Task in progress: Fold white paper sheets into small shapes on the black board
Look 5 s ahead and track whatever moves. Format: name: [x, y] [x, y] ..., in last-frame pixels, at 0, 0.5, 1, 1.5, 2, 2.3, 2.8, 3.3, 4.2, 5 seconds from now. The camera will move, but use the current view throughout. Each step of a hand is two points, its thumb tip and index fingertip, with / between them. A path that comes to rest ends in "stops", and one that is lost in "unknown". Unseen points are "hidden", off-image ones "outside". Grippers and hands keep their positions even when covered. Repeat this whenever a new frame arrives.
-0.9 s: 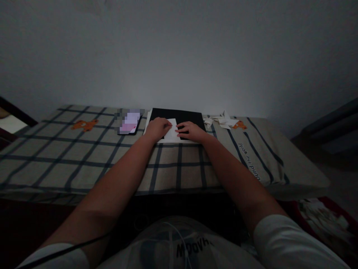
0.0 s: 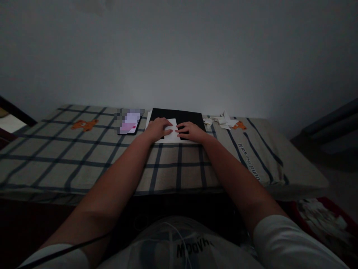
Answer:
left hand: [172, 131]/[172, 126] [173, 131]/[172, 132] [172, 130]/[172, 130] [173, 128]/[172, 126] [173, 128]/[173, 122] [174, 135]/[173, 125] [176, 141]/[173, 124] [175, 138]/[173, 124] stops

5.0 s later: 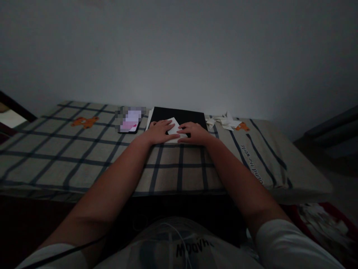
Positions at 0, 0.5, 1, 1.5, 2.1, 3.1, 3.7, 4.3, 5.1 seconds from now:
white paper sheet: [175, 129] [175, 129] [179, 119] [178, 118] [178, 121] [185, 134] stops
left hand: [178, 136]/[176, 125] [174, 125]/[172, 129] [169, 119]/[164, 120] [166, 116]/[166, 114] [167, 113]/[165, 112] [178, 126]/[177, 114] [179, 124]/[178, 123] [182, 125]/[182, 123] [181, 127]/[182, 122]
right hand: [179, 141]/[176, 134] [183, 135]/[179, 135] [190, 119]/[191, 122] [193, 120]/[189, 117] [193, 123]/[186, 120] [181, 124]/[180, 123] [181, 122]/[181, 122] stops

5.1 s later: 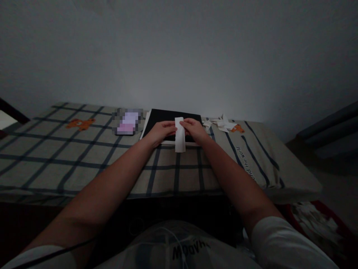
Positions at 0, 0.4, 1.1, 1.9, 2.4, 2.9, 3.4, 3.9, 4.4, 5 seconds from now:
white paper sheet: [180, 135] [180, 134] [179, 134] [178, 135] [179, 136] [180, 135] [180, 134] [180, 135] [178, 130] [180, 128]

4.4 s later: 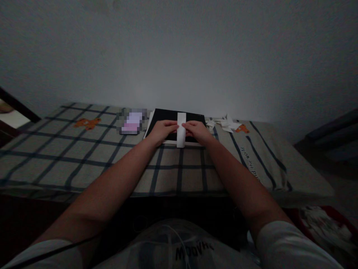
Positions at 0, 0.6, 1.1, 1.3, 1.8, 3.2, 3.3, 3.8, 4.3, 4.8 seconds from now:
white paper sheet: [181, 130] [183, 128] [182, 125] [181, 124] [182, 122] [180, 117] [180, 117] [179, 119] [181, 122] [182, 124]

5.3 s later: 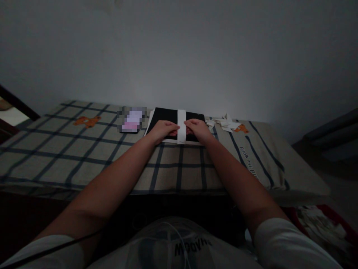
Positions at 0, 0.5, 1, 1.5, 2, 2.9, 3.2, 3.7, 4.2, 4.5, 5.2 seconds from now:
white paper sheet: [182, 127] [181, 129] [181, 132] [181, 135] [182, 137] [181, 130] [183, 129] [182, 124] [182, 121] [180, 119] [180, 116]

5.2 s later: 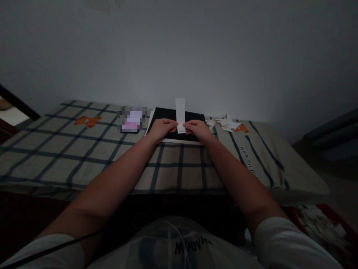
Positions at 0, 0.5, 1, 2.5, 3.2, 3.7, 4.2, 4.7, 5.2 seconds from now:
white paper sheet: [181, 116] [180, 114] [178, 113] [182, 124] [178, 125] [180, 128] [181, 131] stops
left hand: [179, 124]/[177, 124] [179, 125]/[178, 125] [178, 123]/[176, 124] [183, 128]/[182, 117] [180, 124]/[179, 122] [180, 132]/[181, 125] [181, 135]/[183, 128] stops
right hand: [182, 125]/[183, 126] [181, 126]/[183, 127] [182, 127]/[183, 128] [181, 123]/[183, 124] [182, 122]/[186, 126] [185, 127]/[186, 119] [182, 132]/[180, 128] stops

